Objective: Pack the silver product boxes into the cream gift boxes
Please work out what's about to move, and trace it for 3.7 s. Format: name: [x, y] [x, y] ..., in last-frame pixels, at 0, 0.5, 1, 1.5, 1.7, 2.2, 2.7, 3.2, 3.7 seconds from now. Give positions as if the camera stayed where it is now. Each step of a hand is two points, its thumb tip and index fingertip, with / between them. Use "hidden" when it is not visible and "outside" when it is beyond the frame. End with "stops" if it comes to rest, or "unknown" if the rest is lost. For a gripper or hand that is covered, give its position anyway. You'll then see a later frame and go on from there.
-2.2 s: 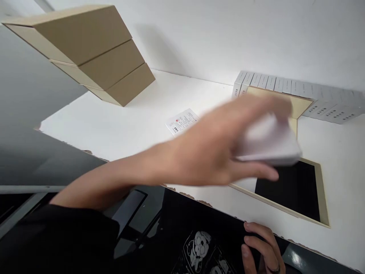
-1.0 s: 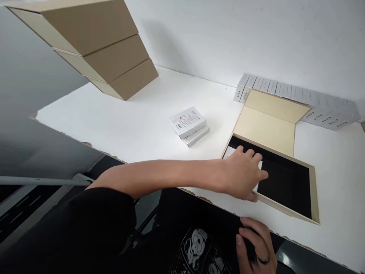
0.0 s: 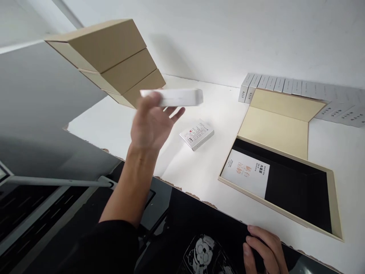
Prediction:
silver product box: [246, 172] [246, 172] [246, 172] [246, 172] [246, 172] [246, 172] [250, 174] [253, 175] [256, 182]
silver product box: [172, 97] [315, 196] [292, 195] [292, 195] [292, 195] [292, 195] hidden hidden hidden
silver product box: [197, 135] [197, 135] [197, 135] [194, 112] [202, 109] [190, 136] [275, 154] [307, 192] [285, 193]
left hand: [170, 95]/[169, 91] [301, 207]/[355, 176] [284, 165]/[270, 140] [197, 125]/[175, 101] [196, 126]/[180, 100] [190, 121]/[172, 103] [307, 197]/outside [264, 202]/[267, 164] [251, 206]/[262, 178]
right hand: [248, 238]/[244, 240] [249, 237]/[244, 238] [252, 241]/[245, 239] [247, 238]/[241, 237] [247, 237]/[242, 236] [245, 238]/[240, 236] [248, 237]/[241, 235] [278, 267]/[270, 266] [271, 204]/[269, 182]

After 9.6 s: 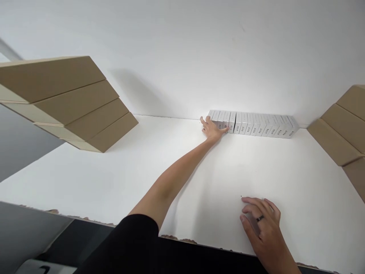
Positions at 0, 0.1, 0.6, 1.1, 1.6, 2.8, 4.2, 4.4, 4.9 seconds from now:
bunch of four silver product boxes: [218, 119] [216, 119] [218, 120] [203, 142] [200, 159] [190, 170] [196, 177] [204, 160] [193, 135]
left hand: [227, 128]/[210, 116] [224, 128]/[207, 116] [226, 126]/[209, 117] [203, 150]/[197, 129] [203, 165]/[211, 150] [184, 195]/[186, 148] unknown
right hand: [244, 215]/[243, 215] [244, 215]/[243, 216] [244, 215]/[243, 216] [242, 217]/[243, 216] [243, 219]/[243, 216] [236, 225]/[239, 210] [203, 201]/[206, 157] [210, 172]/[206, 142] [196, 147]/[189, 132]

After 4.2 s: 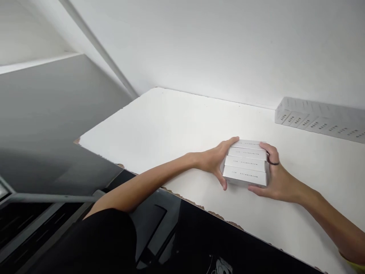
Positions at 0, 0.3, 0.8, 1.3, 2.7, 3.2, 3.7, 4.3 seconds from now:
bunch of four silver product boxes: [246, 163] [252, 146] [236, 118] [237, 129] [240, 127] stops
pair of silver product boxes: hidden hidden hidden [285, 110] [287, 105] [285, 105] [308, 171] [316, 186]
silver product box: hidden hidden hidden hidden [299, 106] [298, 106] [314, 157] [313, 168]
silver product box: hidden hidden hidden hidden [309, 107] [307, 107] [318, 148] [320, 159]
right hand: [249, 188]/[257, 144] [258, 161]/[253, 128] [238, 131]/[232, 113] [233, 150]/[226, 136] [270, 115]/[307, 112] [274, 116]/[304, 108] [305, 182]/[325, 148] [300, 188]/[303, 155]

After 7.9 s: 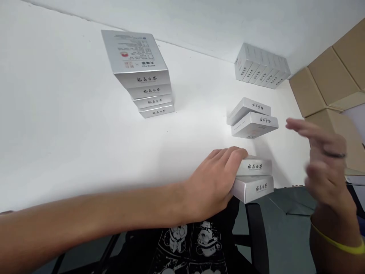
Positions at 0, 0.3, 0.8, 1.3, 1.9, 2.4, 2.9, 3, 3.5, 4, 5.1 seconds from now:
pair of silver product boxes: [253, 177] [247, 164] [246, 179] [246, 175] [242, 176] [234, 175] [240, 172] [240, 173] [235, 168] [238, 156] [235, 160]
silver product box: [255, 126] [255, 126] [255, 147] [252, 146] [246, 145] [237, 146] [241, 148] [242, 148] [239, 147] [237, 133] [234, 128]
silver product box: [249, 109] [249, 109] [249, 109] [249, 109] [249, 113] [247, 132] [247, 135] [247, 135] [245, 134] [239, 120] [235, 109]
left hand: [227, 180]/[249, 160] [238, 183]/[238, 150] [237, 198]/[240, 163] [239, 188]/[242, 158] [231, 190]/[240, 159] [223, 192]/[231, 158] unknown

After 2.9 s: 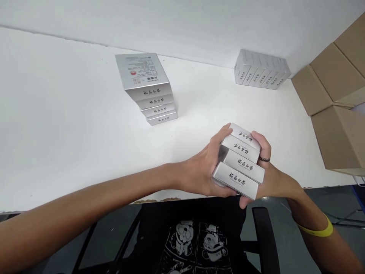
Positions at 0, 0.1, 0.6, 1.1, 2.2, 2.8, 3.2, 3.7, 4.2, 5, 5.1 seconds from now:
pair of silver product boxes: [240, 173] [240, 174] [234, 169] [236, 158] [235, 161] [233, 163] [233, 155] [236, 157] [235, 163] stops
silver product box: [241, 149] [241, 149] [237, 148] [235, 135] [231, 131] [234, 137] [235, 133] stops
silver product box: [245, 137] [244, 137] [240, 136] [235, 122] [230, 113] [235, 120] [234, 118] [233, 118] [231, 115] stops
right hand: [236, 210]/[255, 132] [234, 209]/[251, 131] [235, 199]/[262, 132] [235, 175]/[263, 131] [238, 183]/[248, 169] [239, 185]/[246, 167] [237, 176]/[246, 159] [239, 180]/[257, 164] [242, 189]/[257, 176] [239, 185]/[256, 168] [238, 186]/[256, 168]

